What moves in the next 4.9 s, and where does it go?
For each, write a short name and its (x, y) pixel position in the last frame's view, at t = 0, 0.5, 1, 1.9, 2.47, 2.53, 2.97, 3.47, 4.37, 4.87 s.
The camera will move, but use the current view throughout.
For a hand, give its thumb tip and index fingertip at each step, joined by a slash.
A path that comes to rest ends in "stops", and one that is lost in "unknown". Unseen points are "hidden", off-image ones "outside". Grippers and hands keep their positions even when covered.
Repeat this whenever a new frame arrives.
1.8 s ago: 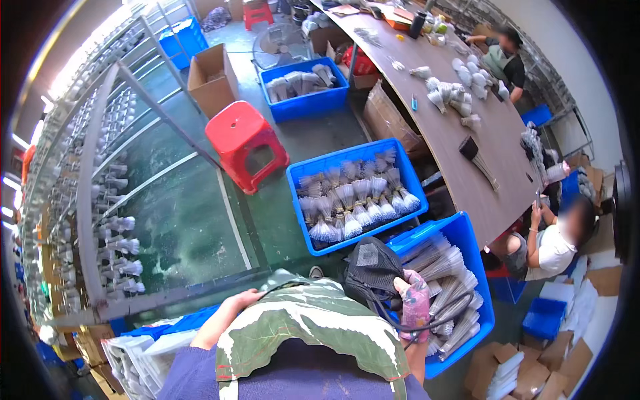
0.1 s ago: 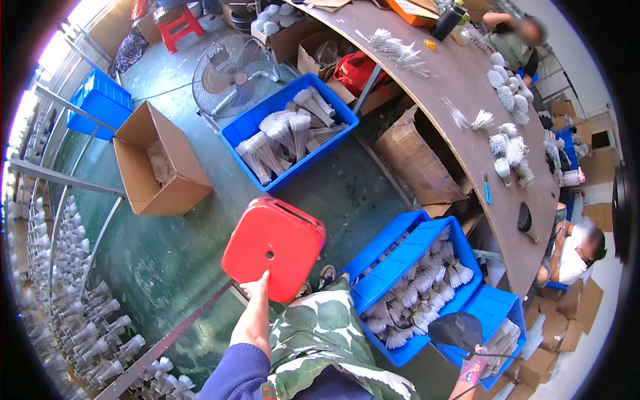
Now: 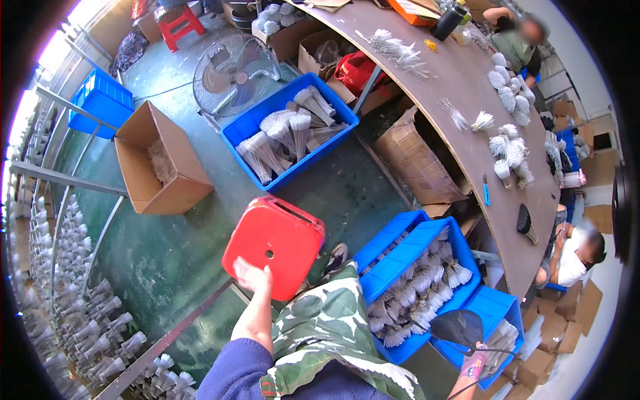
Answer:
red plastic stool: (273, 246) (304, 212) (326, 196) (343, 171) (356, 155) (358, 153) (367, 142) hidden hidden hidden
black pouch with cable: (457, 328) (466, 332) (466, 327) (452, 340) (422, 299) (412, 296) (444, 269) (460, 235) stops
left hand: (268, 266)/(237, 258) (283, 239)/(287, 230) (286, 248)/(285, 245) (310, 219)/(326, 208) (245, 190)/(246, 193) (241, 183)/(241, 188) (329, 172)/(327, 173) (337, 155)/(332, 174) (305, 165)/(305, 167) (419, 93)/(417, 99)
right hand: (480, 343)/(480, 342) (476, 364)/(482, 360) (480, 357)/(484, 349) (469, 359)/(466, 363) (434, 296)/(436, 297) (423, 297)/(425, 298) (454, 276)/(449, 278) (391, 259)/(390, 259) (411, 224)/(409, 226) (480, 178)/(479, 181)

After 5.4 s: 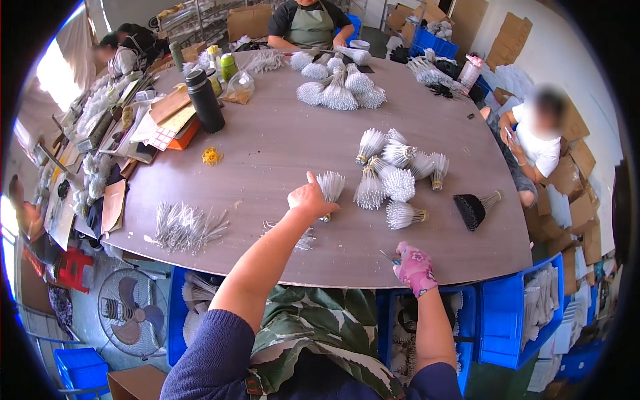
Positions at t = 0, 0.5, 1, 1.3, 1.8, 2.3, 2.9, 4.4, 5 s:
blue thread snips: (394, 260) (371, 265) (323, 287) (323, 286) (337, 267) (320, 281) (312, 288) (294, 272) (412, 307)
bundle of white wire brushes: (329, 191) (310, 281) (301, 291) (302, 294) (300, 292) (300, 290) (297, 289) (297, 292) (285, 290)
left hand: (338, 206)/(305, 176) (305, 297)/(306, 280) (310, 305)/(310, 283) (312, 305)/(314, 286) (310, 307)/(314, 290) (310, 307)/(313, 287) (307, 303)/(315, 290) (302, 304)/(306, 289) (288, 305)/(292, 287)
right hand: (396, 265)/(403, 254) (365, 262)/(355, 255) (306, 304)/(312, 273) (310, 302)/(311, 274) (329, 271)/(325, 267) (309, 292)/(310, 284) (315, 294)/(306, 278) (296, 276)/(286, 271) (402, 315)/(402, 321)

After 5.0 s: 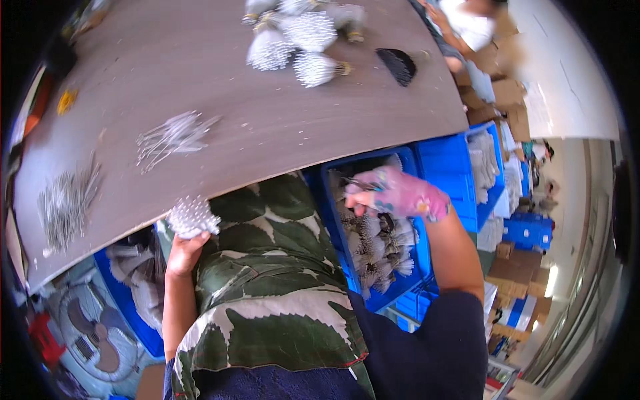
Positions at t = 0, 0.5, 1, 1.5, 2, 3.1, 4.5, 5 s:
black pouch with cable: (365, 167) (365, 167) (363, 180) (381, 184) (402, 276) (368, 279) hidden hidden
blue thread snips: (363, 186) hidden hidden hidden hidden hidden (242, 196) (248, 193)
bundle of white wire brushes: (193, 219) (175, 224) (168, 222) (173, 218) (178, 211) (178, 215) (216, 206) (215, 209)
left hand: (207, 235)/(202, 209) (189, 242)/(190, 220) (179, 235)/(179, 215) (181, 232)/(182, 211) (187, 227)/(193, 204) (189, 230)/(194, 220) (224, 224)/(227, 203) (224, 226)/(226, 202)
right hand: (353, 199)/(354, 207) (392, 203)/(378, 211) (354, 189)/(354, 193) (396, 191)/(395, 192) (419, 279)/(420, 274) (406, 251)/(402, 250) (241, 192)/(254, 216) (245, 204)/(261, 213)

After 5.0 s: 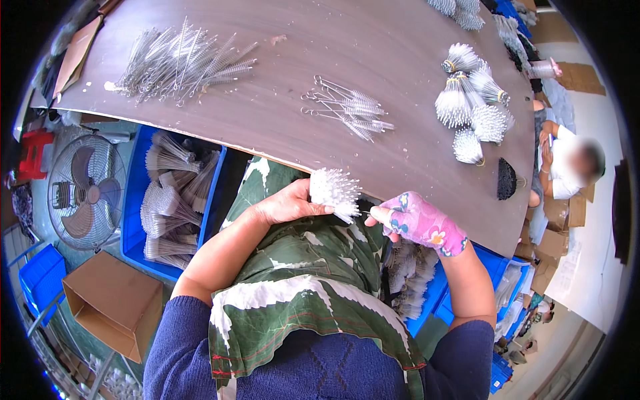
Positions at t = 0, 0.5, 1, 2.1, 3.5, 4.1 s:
blue thread snips: (380, 205) (376, 203) (377, 203) (379, 206) (340, 177) (364, 174)
left hand: (333, 212)/(345, 193) (332, 211)/(343, 192) (332, 210)/(339, 186) (330, 207)/(338, 183) (334, 212)/(343, 189) (337, 211)/(331, 186)
right hand: (376, 213)/(374, 226) (371, 214)/(370, 227) (374, 211)/(377, 226) (370, 207)/(367, 228) (347, 183)/(335, 165) (360, 179)/(356, 171)

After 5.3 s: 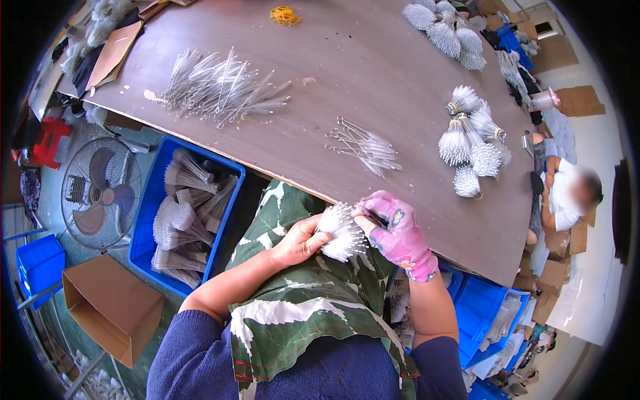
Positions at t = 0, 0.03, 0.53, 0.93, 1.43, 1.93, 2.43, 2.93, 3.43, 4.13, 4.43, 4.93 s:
blue thread snips: (373, 217) (373, 217) (443, 204) (409, 196) (364, 218) (420, 185) (364, 214) (361, 217) (346, 230) (383, 217) (362, 221) (354, 217)
bundle of white wire brushes: (339, 233) (339, 233) (334, 229) (336, 221) (338, 227) (341, 219) (339, 221) (337, 219) (335, 218) (339, 224) (335, 226) (337, 229)
single thin wire brush: hidden hidden (387, 195) (368, 166) hidden hidden hidden hidden hidden hidden hidden hidden
left hand: (330, 235)/(339, 218) (331, 235)/(340, 219) (325, 230)/(332, 218) (326, 222)/(334, 212) (329, 227)/(338, 219) (333, 222)/(330, 218) (335, 225)/(329, 219) (335, 226)/(328, 214) (335, 226)/(326, 213) (334, 226)/(324, 218) stops
right hand: (365, 219)/(366, 213) (364, 221)/(364, 215) (425, 194)/(432, 199) (386, 188)/(387, 178) (357, 221)/(356, 208) (407, 175)/(409, 173) (350, 217)/(357, 202) (350, 219)/(359, 206) (347, 225)/(348, 214) (362, 213)/(367, 209) (354, 218)/(362, 214) (347, 224)/(350, 202)

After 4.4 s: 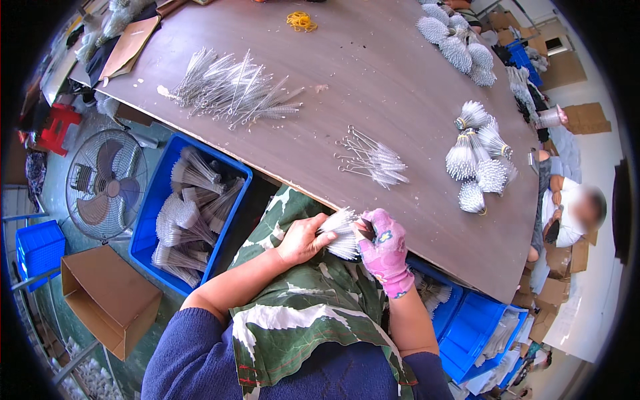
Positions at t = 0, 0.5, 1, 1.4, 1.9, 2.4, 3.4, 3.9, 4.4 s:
blue thread snips: (367, 230) (359, 226) (438, 188) (371, 198) (404, 208) (382, 220) (429, 211) (380, 221) (381, 219)
bundle of white wire brushes: (340, 234) (342, 237) (348, 231) (353, 247) (353, 249) (348, 240) (344, 234) (343, 239) (345, 234)
left hand: (337, 235)/(327, 226) (339, 235)/(330, 227) (338, 229)/(335, 225) (344, 243)/(353, 232) (347, 250)/(355, 240) (337, 232)/(350, 231) (331, 223)/(342, 224) (334, 228)/(346, 222) (334, 226)/(345, 217)
right hand: (359, 227)/(367, 224) (353, 233)/(357, 211) (423, 171)/(426, 170) (353, 182)/(346, 176) (386, 196)/(383, 189) (368, 225)/(366, 213) (435, 184)/(437, 186) (363, 219)/(368, 220) (368, 218)/(364, 212)

